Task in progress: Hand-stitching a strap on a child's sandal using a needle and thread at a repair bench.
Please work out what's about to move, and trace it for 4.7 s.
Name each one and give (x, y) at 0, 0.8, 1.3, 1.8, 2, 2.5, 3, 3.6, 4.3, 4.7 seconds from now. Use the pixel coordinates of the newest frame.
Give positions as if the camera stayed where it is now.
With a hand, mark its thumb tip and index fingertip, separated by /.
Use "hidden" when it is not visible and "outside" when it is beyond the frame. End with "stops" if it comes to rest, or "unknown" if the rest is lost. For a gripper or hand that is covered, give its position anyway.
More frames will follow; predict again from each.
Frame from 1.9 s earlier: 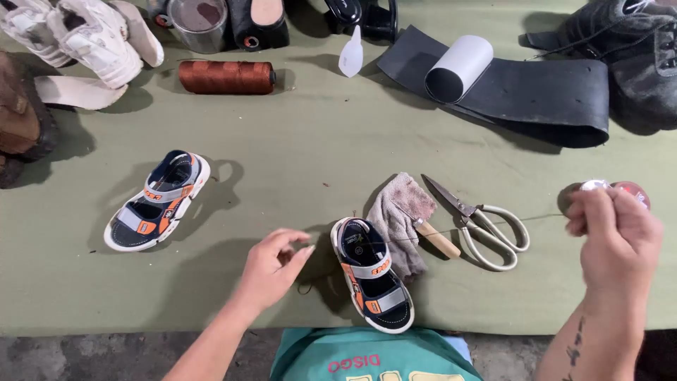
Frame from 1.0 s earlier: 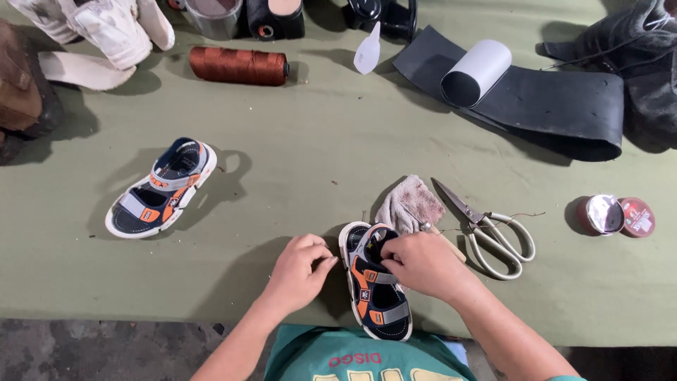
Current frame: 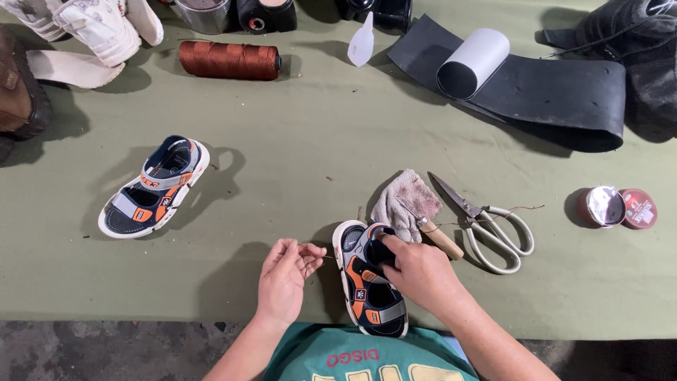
child's navy and orange sandal: (370, 279) (369, 282) (375, 280) (381, 282) (384, 282) (378, 286) (373, 290) (376, 283) (378, 284) (382, 289)
long piece of brown thread: (326, 257) (321, 259) (308, 260) hidden hidden hidden hidden (310, 260) (278, 260) (254, 276)
left hand: (295, 245)/(299, 254) (308, 226)/(304, 241) (271, 241)/(274, 247) (345, 266)/(345, 244) (347, 261)/(351, 243) (325, 249)/(338, 249) (309, 247)/(308, 261) (270, 250)/(279, 259) (242, 282)/(239, 282) (351, 258)/(354, 243)
right hand: (388, 266)/(383, 238) (394, 274)/(401, 280) (406, 279)/(411, 284) (406, 275)/(408, 283) (411, 278)/(418, 286) (388, 251)/(395, 255) (352, 251)/(355, 252) (362, 248)/(374, 256) (374, 255)/(379, 259) (370, 262)/(381, 266)

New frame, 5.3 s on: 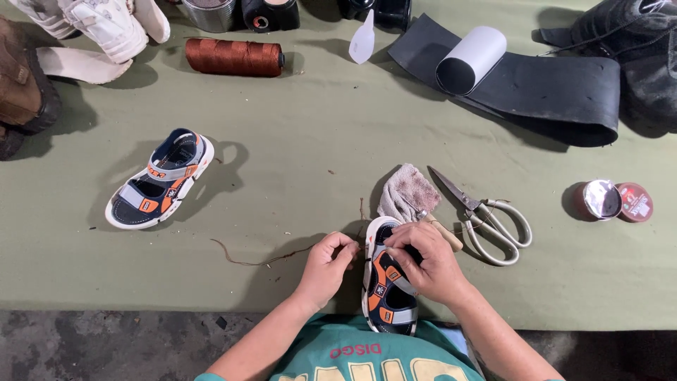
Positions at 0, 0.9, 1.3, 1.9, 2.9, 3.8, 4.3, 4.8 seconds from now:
child's navy and orange sandal: (389, 277) (371, 275) (376, 269) (386, 273) (343, 222) (331, 214) stops
large metal scissors: (480, 213) (480, 213) (480, 213) (480, 213) (480, 224) (354, 273) (345, 262) (339, 259)
long piece of brown thread: (264, 261) (272, 260) (255, 262) (265, 265) (240, 263) (237, 268) stops
left hand: (356, 246)/(357, 252) (329, 240)/(325, 251) (302, 242)/(306, 253) (361, 245)/(366, 237) (301, 199)/(306, 206) (291, 199)/(302, 209) (296, 205)/(303, 217) (294, 204)/(300, 219)
right hand: (389, 247)/(397, 253) (392, 236)/(392, 248) (401, 226)/(400, 234) (398, 235)/(400, 244) (496, 259)/(512, 226) (383, 282)/(343, 295) (363, 260)/(336, 287) (357, 251)/(331, 285)

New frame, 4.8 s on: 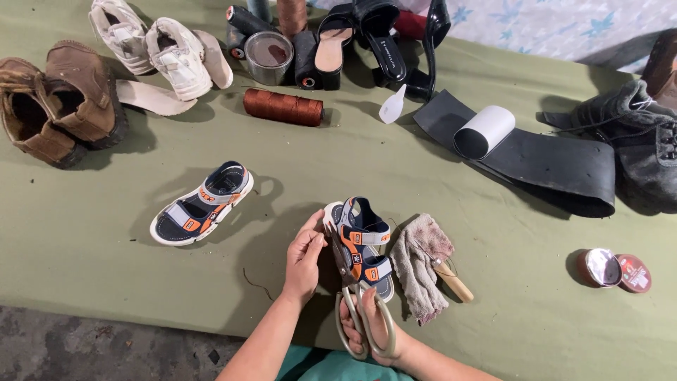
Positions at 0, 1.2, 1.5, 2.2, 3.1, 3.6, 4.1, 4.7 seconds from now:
child's navy and orange sandal: (360, 249) (363, 251) (367, 252) (370, 249) (365, 267) (378, 283) (375, 278) (377, 277)
large metal scissors: (357, 293) (351, 288) (358, 293) (484, 271) (489, 275) stops
long piece of brown thread: (261, 288) (260, 286) (281, 280) stops
short piece of brown thread: hidden hidden hidden hidden (392, 272) (402, 278) (412, 284) (439, 246)
left hand: (321, 236)/(324, 251) (325, 238)/(325, 253) (310, 234)/(318, 223) (376, 252)/(338, 215) (352, 260)/(348, 243) (378, 278)/(371, 257) (373, 259)/(368, 250) (365, 268)/(354, 241)
right hand: (374, 287)/(345, 319) (372, 269)/(337, 309) (366, 288)/(341, 316) (481, 287)/(498, 279) (405, 298)/(389, 301) (428, 257)/(422, 282) (423, 266)/(414, 268) (458, 242)/(452, 244)

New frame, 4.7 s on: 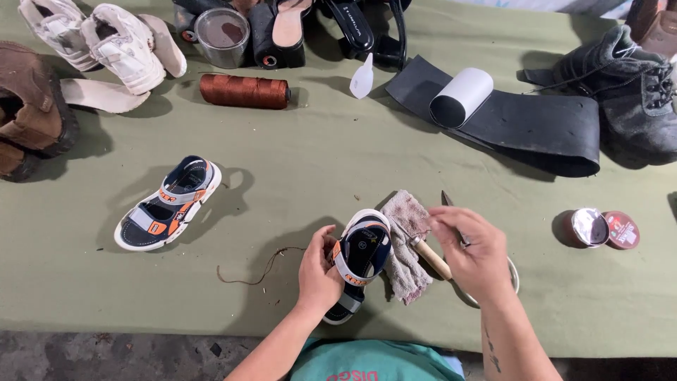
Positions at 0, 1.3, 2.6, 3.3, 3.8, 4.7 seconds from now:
child's navy and orange sandal: (358, 265) (351, 275) stops
left hand: (345, 256)/(332, 229) (331, 282)/(326, 254) (339, 276)/(326, 255) (341, 276)/(329, 256) (340, 276)/(328, 258) (339, 274)/(326, 261)
right hand: (434, 222)/(428, 225) (357, 255)/(361, 262) (361, 256)/(351, 254) (360, 255)/(357, 259) (353, 257)/(352, 263) (362, 256)/(359, 259)

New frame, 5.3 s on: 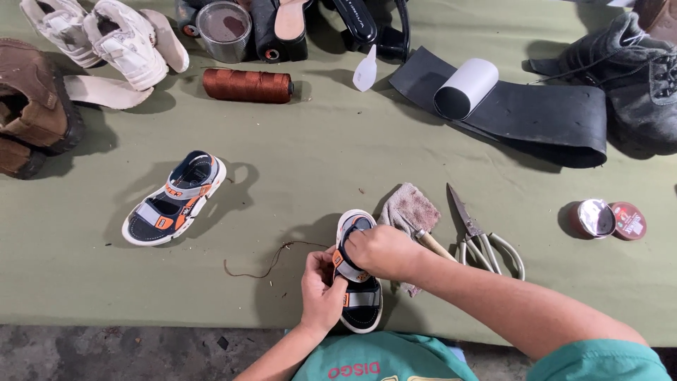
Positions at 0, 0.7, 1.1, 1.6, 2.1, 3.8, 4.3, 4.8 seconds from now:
child's navy and orange sandal: (359, 271) (354, 267) (356, 267) (346, 263) (331, 232) (338, 287) (314, 257) (323, 259)
large metal scissors: (479, 240) (479, 240) (479, 240) (479, 243) (427, 324) hidden (376, 314) (370, 322)
short piece of brown thread: hidden (401, 238) (413, 246) hidden hidden hidden hidden hidden
left hand: (348, 266)/(335, 262) (345, 269)/(330, 252) (350, 268)/(331, 247) (340, 258)/(339, 243) (336, 254)/(315, 222) (283, 259)/(349, 224) (265, 223)/(323, 209) (280, 234)/(335, 211)
right hand: (363, 247)/(363, 253) (418, 236)/(412, 235) (468, 245)/(475, 233) (480, 267)/(491, 238) (423, 345)/(412, 308) unknown

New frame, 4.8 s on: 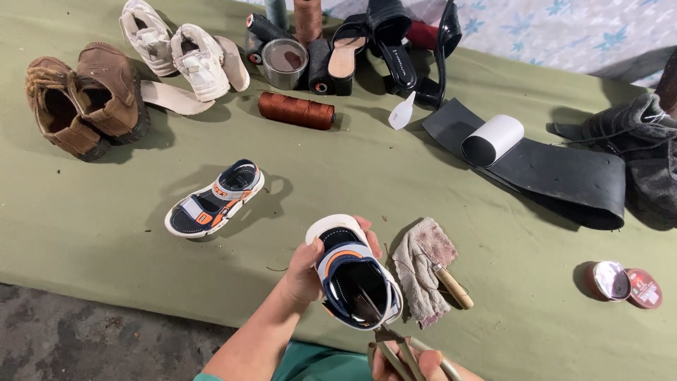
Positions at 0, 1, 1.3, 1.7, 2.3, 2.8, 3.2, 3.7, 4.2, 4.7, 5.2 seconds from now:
child's navy and orange sandal: (352, 273) (349, 308) (349, 309) (351, 309) (350, 311) (339, 285) (362, 302) (362, 302) (362, 302) (366, 298) (373, 299)
large metal scissors: (389, 339) (400, 339) (401, 340) (400, 340) (389, 338) (457, 341) (418, 326) (419, 329) (494, 270) stops
short piece of brown thread: hidden hidden hidden hidden hidden (382, 268) (322, 231) (326, 226) (354, 217) stops
left hand: (321, 243)/(368, 232) (342, 240)/(382, 262) (344, 241)/(384, 263) (345, 242)/(384, 265) (341, 238)/(386, 266) (328, 226)/(342, 235) (361, 270)/(367, 252) (344, 242)/(349, 244) (218, 254)/(198, 228) (347, 275)/(352, 263) (377, 306)/(364, 261)
right hand: (431, 351)/(382, 377) (428, 369)/(399, 335) (425, 367)/(399, 334) (423, 366)/(390, 352) (411, 380)/(390, 365) (504, 368)/(444, 371) (465, 357)/(401, 352) (458, 357)/(403, 363) (489, 283)/(513, 273) (420, 288)/(421, 285) (426, 280)/(428, 280)

